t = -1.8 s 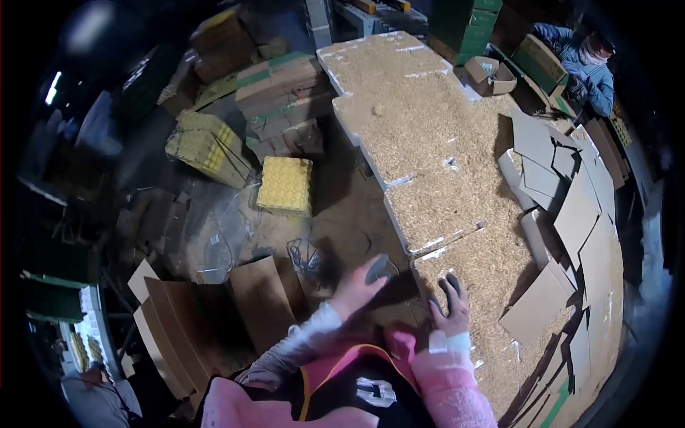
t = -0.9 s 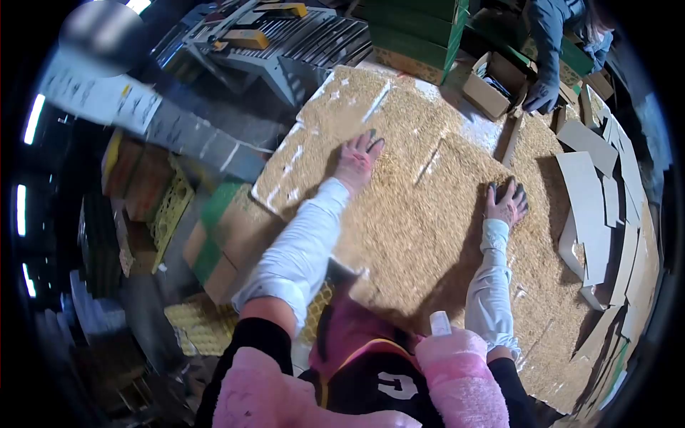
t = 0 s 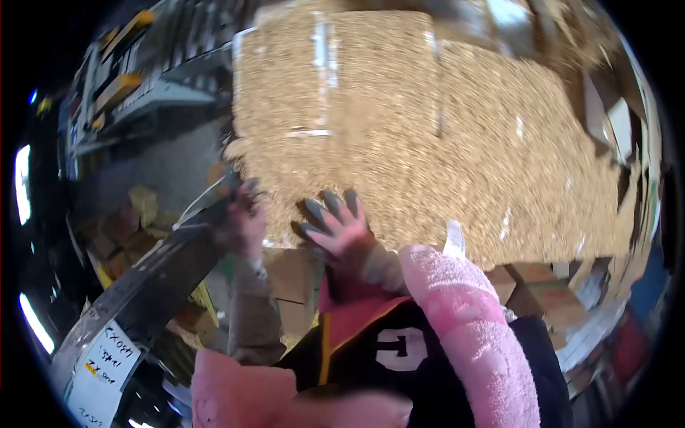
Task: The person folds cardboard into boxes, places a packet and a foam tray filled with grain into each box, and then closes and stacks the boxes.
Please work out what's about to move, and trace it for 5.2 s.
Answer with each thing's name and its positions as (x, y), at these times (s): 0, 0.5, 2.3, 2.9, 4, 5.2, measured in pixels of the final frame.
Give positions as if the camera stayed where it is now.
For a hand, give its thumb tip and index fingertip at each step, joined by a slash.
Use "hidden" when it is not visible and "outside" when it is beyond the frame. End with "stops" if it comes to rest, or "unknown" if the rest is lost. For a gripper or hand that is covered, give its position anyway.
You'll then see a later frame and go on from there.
foam tray of grain: hidden (282, 66) (188, 113) (136, 124) (458, 174) (458, 174)
foam tray of grain: hidden (373, 68) (236, 103) (180, 101) (539, 184) hidden
foam tray of grain: hidden (462, 88) (289, 106) (203, 89) (578, 199) hidden
stack of flat green-brown cartons: (278, 281) (278, 281) (278, 281) (278, 281) (278, 281) (192, 236)
left hand: (260, 197)/(246, 179) (246, 171)/(242, 167) (144, 113)/(150, 112) (119, 128)/(125, 123) (145, 151)/(137, 156) (169, 293)/(172, 290)
right hand: (321, 246)/(314, 219) (466, 236)/(464, 232) (326, 160)/(324, 154) (209, 155)/(216, 153) (416, 305)/(438, 287) (148, 241)/(147, 222)

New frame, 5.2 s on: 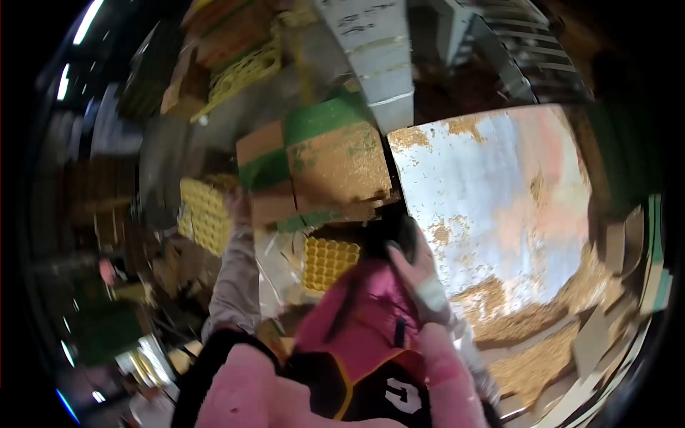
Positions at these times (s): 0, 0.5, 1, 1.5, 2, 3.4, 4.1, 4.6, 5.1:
stack of flat green-brown cartons: (312, 160) (323, 156) (317, 204) (339, 262) (510, 356) hidden hidden hidden hidden
green and brown cardboard box: hidden hidden hidden hidden hidden (570, 375) (532, 351) (525, 375) (518, 342)
left hand: (237, 184)/(241, 182) (235, 187)/(253, 189) (241, 214)/(259, 216) (275, 206)/(294, 213) (460, 174)/(463, 200) unknown
right hand: (394, 247)/(412, 219) (395, 175)/(410, 171) (382, 214)/(379, 213) (457, 326)/(445, 310) (479, 406)/(474, 374) outside (523, 423)/(548, 418) outside outside

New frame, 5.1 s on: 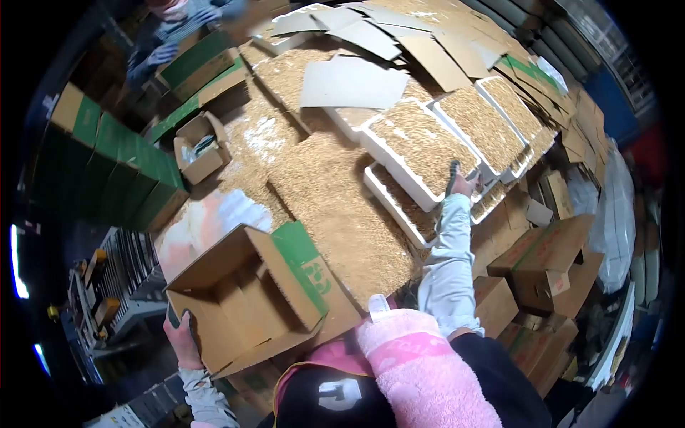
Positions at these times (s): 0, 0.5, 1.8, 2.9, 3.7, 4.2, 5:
foam tray of grain: (420, 147) (190, 218) hidden hidden hidden hidden hidden
green and brown cardboard box: (246, 300) (256, 318) (256, 318) (256, 318) (230, 258) (152, 242) (152, 242)
grey cardboard sheet: (345, 85) (345, 85) (318, 83) (253, 284) (259, 250) (155, 241) (155, 241)
left hand: (185, 313)/(182, 300) (185, 268)/(191, 251) (201, 141)/(202, 141) (149, 260)/(136, 241) (189, 299)/(183, 285) (181, 402)/(181, 398) (171, 368)/(164, 359)
right hand: (457, 163)/(479, 172) (241, 227)/(236, 214) (328, 105)/(329, 98) (247, 332)/(234, 321) (264, 242)/(262, 225) (160, 263)/(163, 251) (208, 384)/(192, 372)

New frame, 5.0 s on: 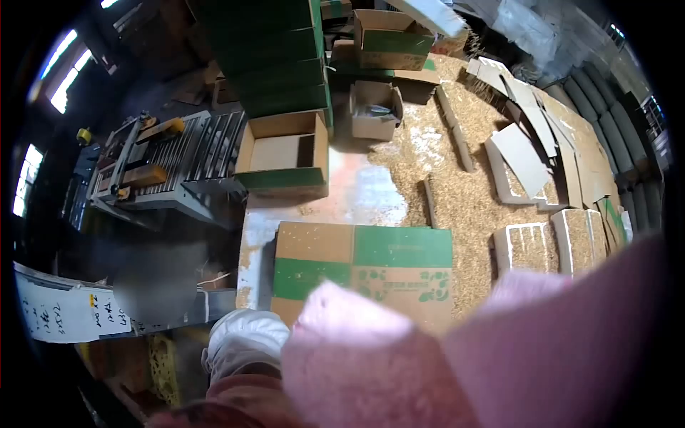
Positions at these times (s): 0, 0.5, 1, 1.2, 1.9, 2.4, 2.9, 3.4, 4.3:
green and brown cardboard box: hidden hidden hidden hidden (349, 273) (354, 236) (361, 226) (361, 228) (334, 254)
left hand: (363, 309)/(371, 294) (318, 305)/(320, 279) (262, 295)/(261, 271) (235, 270)/(232, 244) (263, 273)/(251, 260) (230, 246)/(237, 241) (272, 207)/(269, 192) (389, 250)/(428, 241) (288, 273)/(280, 241)
right hand: (324, 340)/(310, 319) (340, 362)/(323, 336) (384, 354)/(367, 327) (416, 352)/(393, 325) (340, 276)/(352, 242) (423, 272)/(418, 255) (463, 304)/(459, 300) (474, 323)/(454, 281) (447, 275)/(457, 256)

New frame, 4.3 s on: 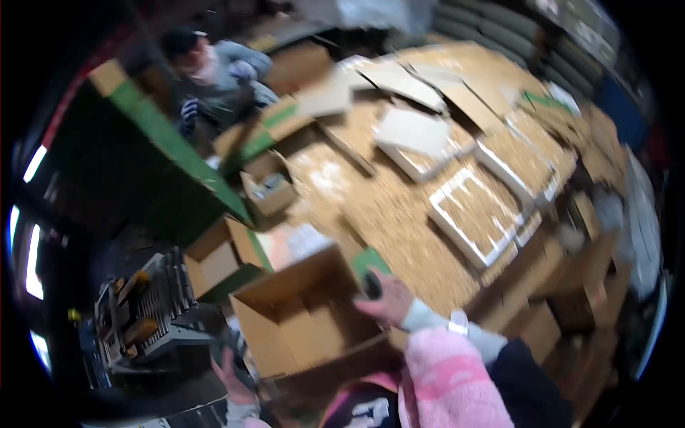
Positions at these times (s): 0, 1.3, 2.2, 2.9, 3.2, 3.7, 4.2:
foam tray of grain: (477, 214) (351, 263) (382, 303) (382, 303) (382, 303) hidden hidden
green and brown cardboard box: (310, 316) (396, 323) (396, 323) (396, 323) (396, 323) (396, 323) (284, 221)
brown cardboard sheet: (323, 98) (323, 98) (328, 162) (369, 132) (301, 207) (354, 276) (252, 229)
small open box of packets: (269, 184) (269, 184) (269, 184) (297, 183) (295, 185) stops
left hand: (253, 355)/(236, 336) (272, 287)/(277, 270) (289, 191)/(289, 184) (284, 152)/(282, 148) (281, 234)/(293, 222) (278, 284)/(279, 271) (201, 265)/(180, 267)
right hand: (361, 296)/(369, 272) (398, 252)/(391, 238) (346, 173)/(361, 173) (408, 152)/(412, 143) (401, 219)/(388, 214) (442, 231)/(435, 217) (294, 212)/(293, 213)

